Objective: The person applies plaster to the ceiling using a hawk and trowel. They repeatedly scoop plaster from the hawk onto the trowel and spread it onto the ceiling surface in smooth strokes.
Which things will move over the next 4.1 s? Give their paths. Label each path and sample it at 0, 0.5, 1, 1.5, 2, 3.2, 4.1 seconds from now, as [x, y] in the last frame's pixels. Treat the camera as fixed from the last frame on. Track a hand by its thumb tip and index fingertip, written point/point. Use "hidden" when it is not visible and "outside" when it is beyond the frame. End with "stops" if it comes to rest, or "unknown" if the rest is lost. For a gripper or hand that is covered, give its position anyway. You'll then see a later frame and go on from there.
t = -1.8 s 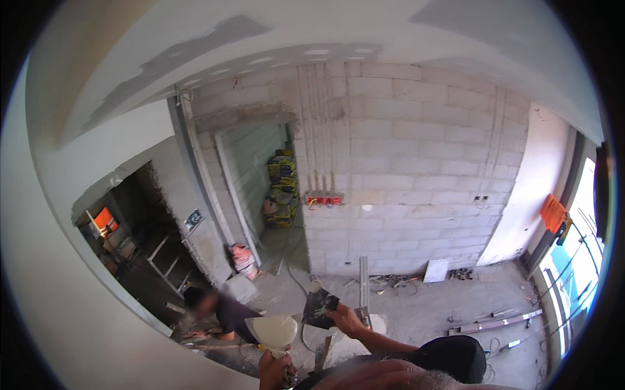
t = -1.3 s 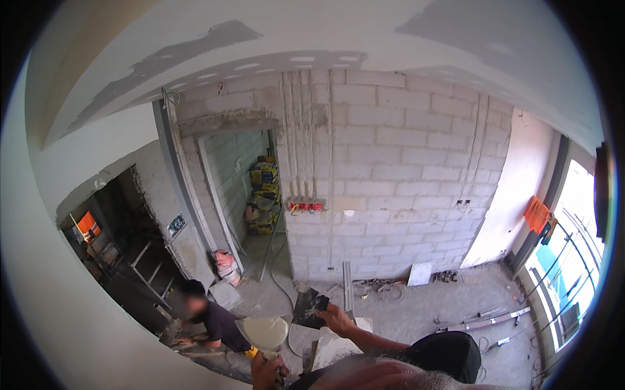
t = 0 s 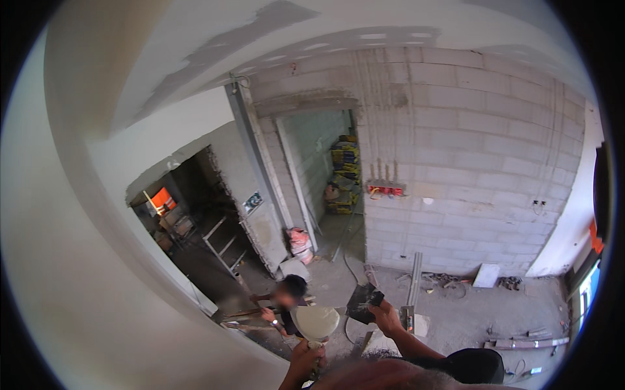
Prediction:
wide putty knife with yellow handle: [315, 325] [316, 327] [312, 333] [306, 338] [301, 340] [308, 326] [308, 333]
dark rectangular steel scraper blade: [364, 303] [363, 304] [359, 303] [344, 279] [316, 255] outside outside
left hand: [322, 350]/[326, 340] [323, 351]/[324, 342] [318, 357]/[320, 345] [316, 364]/[318, 354] [313, 366]/[312, 355] [315, 347]/[317, 342] [317, 353]/[319, 346]
right hand: [370, 308]/[367, 302] [371, 307]/[366, 299] [370, 305]/[364, 299] [353, 280]/[349, 271] [327, 261]/[322, 251] outside outside

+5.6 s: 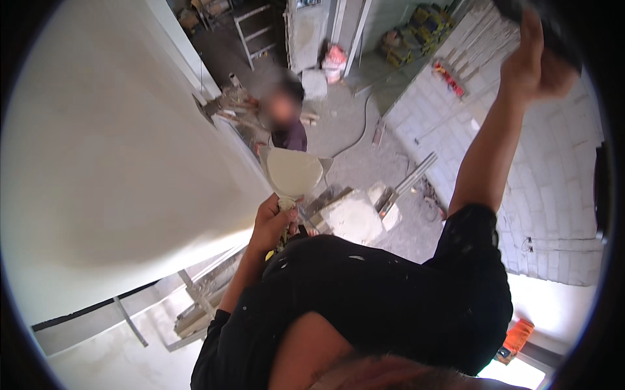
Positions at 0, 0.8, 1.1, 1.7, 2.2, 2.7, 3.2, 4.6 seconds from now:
wide putty knife with yellow handle: [294, 175] [270, 137] [288, 155] [339, 191] [319, 175] [345, 215] [339, 223] [319, 189]
dark rectangular steel scraper blade: [542, 27] [339, 177] [320, 186] [371, 202] [430, 174] [383, 206] [374, 203] [435, 212]
left hand: [293, 213]/[299, 200] [296, 168]/[293, 156] [303, 187]/[295, 163] [303, 204]/[326, 186] [315, 215]/[322, 191] [311, 246]/[337, 198] [309, 256]/[332, 206] [325, 232]/[318, 194]

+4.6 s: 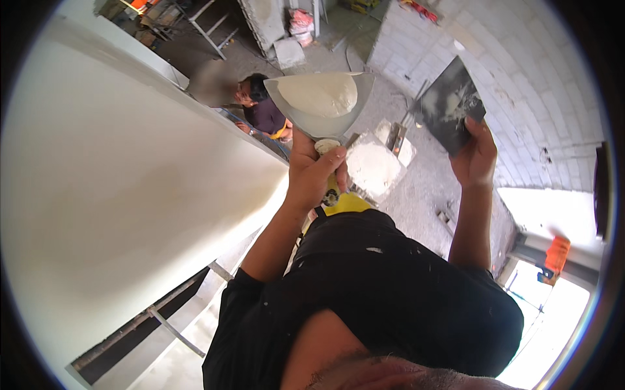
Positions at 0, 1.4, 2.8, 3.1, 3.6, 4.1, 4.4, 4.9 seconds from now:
wide putty knife with yellow handle: [320, 105] [278, 86] [270, 81] [273, 80] [254, 53] [269, 39] [281, 25] [301, 28]
dark rectangular steel scraper blade: [450, 105] hidden hidden hidden hidden hidden hidden outside
left hand: [342, 149]/[321, 113] [306, 119]/[283, 90] [300, 113]/[272, 88] [303, 109]/[277, 85] [289, 87]/[261, 59] [301, 82]/[278, 45] [295, 75]/[288, 34] [304, 82]/[292, 25]

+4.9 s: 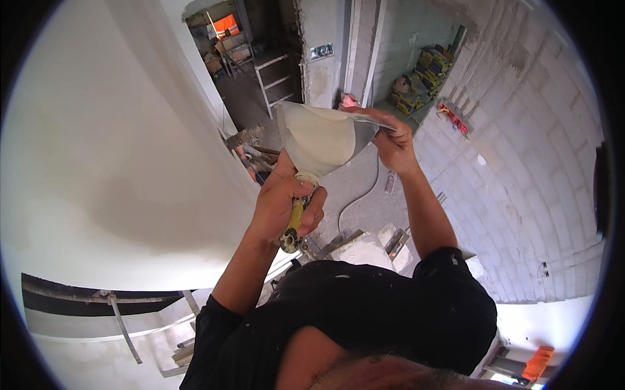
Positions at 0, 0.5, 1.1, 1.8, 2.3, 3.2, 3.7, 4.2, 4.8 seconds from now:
wide putty knife with yellow handle: [318, 142] [267, 129] [290, 147] [273, 145] [271, 149] [292, 149] [312, 153] [323, 143] [353, 135]
dark rectangular steel scraper blade: [359, 118] [371, 149] [348, 83] hidden hidden hidden hidden hidden [392, 86]
left hand: [306, 185]/[314, 136] [299, 160]/[283, 141] [301, 160]/[291, 132] [292, 177]/[281, 153] [292, 179]/[279, 156] [312, 180]/[303, 157] [327, 187]/[322, 162] [321, 185]/[327, 153] [327, 184]/[346, 130]
right hand: [368, 133]/[356, 118] [393, 144]/[379, 135] [379, 77]/[357, 64] unknown

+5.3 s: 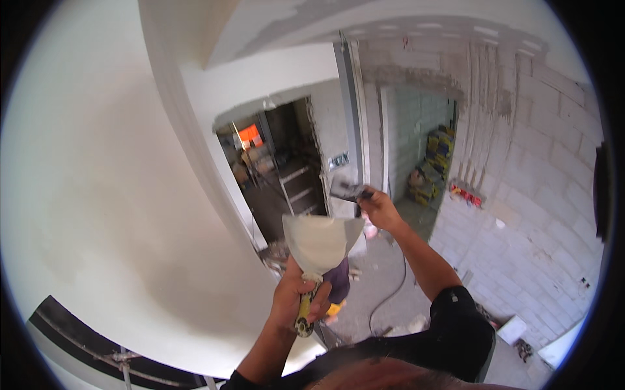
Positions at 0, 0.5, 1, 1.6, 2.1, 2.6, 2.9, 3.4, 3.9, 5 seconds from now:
wide putty knife with yellow handle: [319, 245] [318, 269] [309, 269] [320, 270] [329, 276] [339, 282] [339, 278] [342, 258] [341, 260] [361, 273]
dark rectangular steel scraper blade: [350, 189] [308, 26] [284, 10] outside outside outside outside [398, 196] [371, 234] [384, 280]
left hand: [312, 281]/[315, 242] [318, 290]/[322, 276] [312, 291]/[311, 272] [321, 291]/[321, 276] [328, 299]/[330, 280] [333, 306]/[338, 287] [333, 304]/[340, 282] [321, 293]/[340, 260] [322, 295]/[336, 255] [339, 281]/[354, 261]
right hand: [361, 201]/[349, 188] [316, 24]/[314, 22] [296, 6]/[290, 4] outside outside outside outside [400, 221]/[403, 191] [377, 244]/[368, 233] [388, 268]/[376, 265]

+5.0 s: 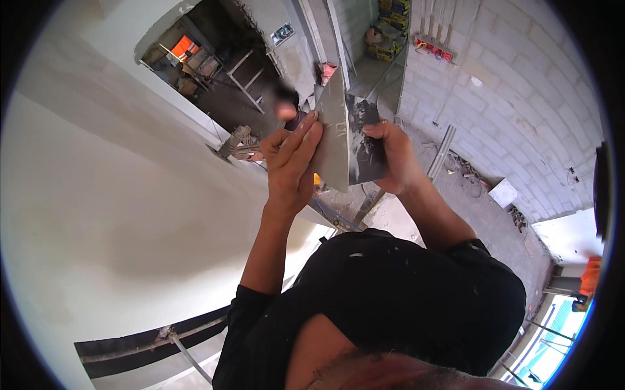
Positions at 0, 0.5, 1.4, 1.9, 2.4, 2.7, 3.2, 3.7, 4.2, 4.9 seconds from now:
wide putty knife with yellow handle: [333, 136] [295, 122] [306, 138] [269, 140] [257, 142] [257, 140] [264, 142] [270, 142] [276, 139] [279, 132]
dark rectangular steel scraper blade: [365, 139] [408, 66] [320, 94] outside hidden hidden hidden hidden hidden hidden
left hand: [308, 154]/[318, 124] [307, 159]/[304, 136] [295, 191]/[287, 131] [274, 182]/[261, 146] [268, 183]/[254, 153] [270, 183]/[258, 156] [276, 185]/[263, 155] [280, 187]/[271, 157] [283, 185]/[273, 154] [278, 181]/[274, 142]
right hand: [366, 124]/[349, 123] [437, 77]/[420, 60] [356, 101]/[331, 89] outside unknown

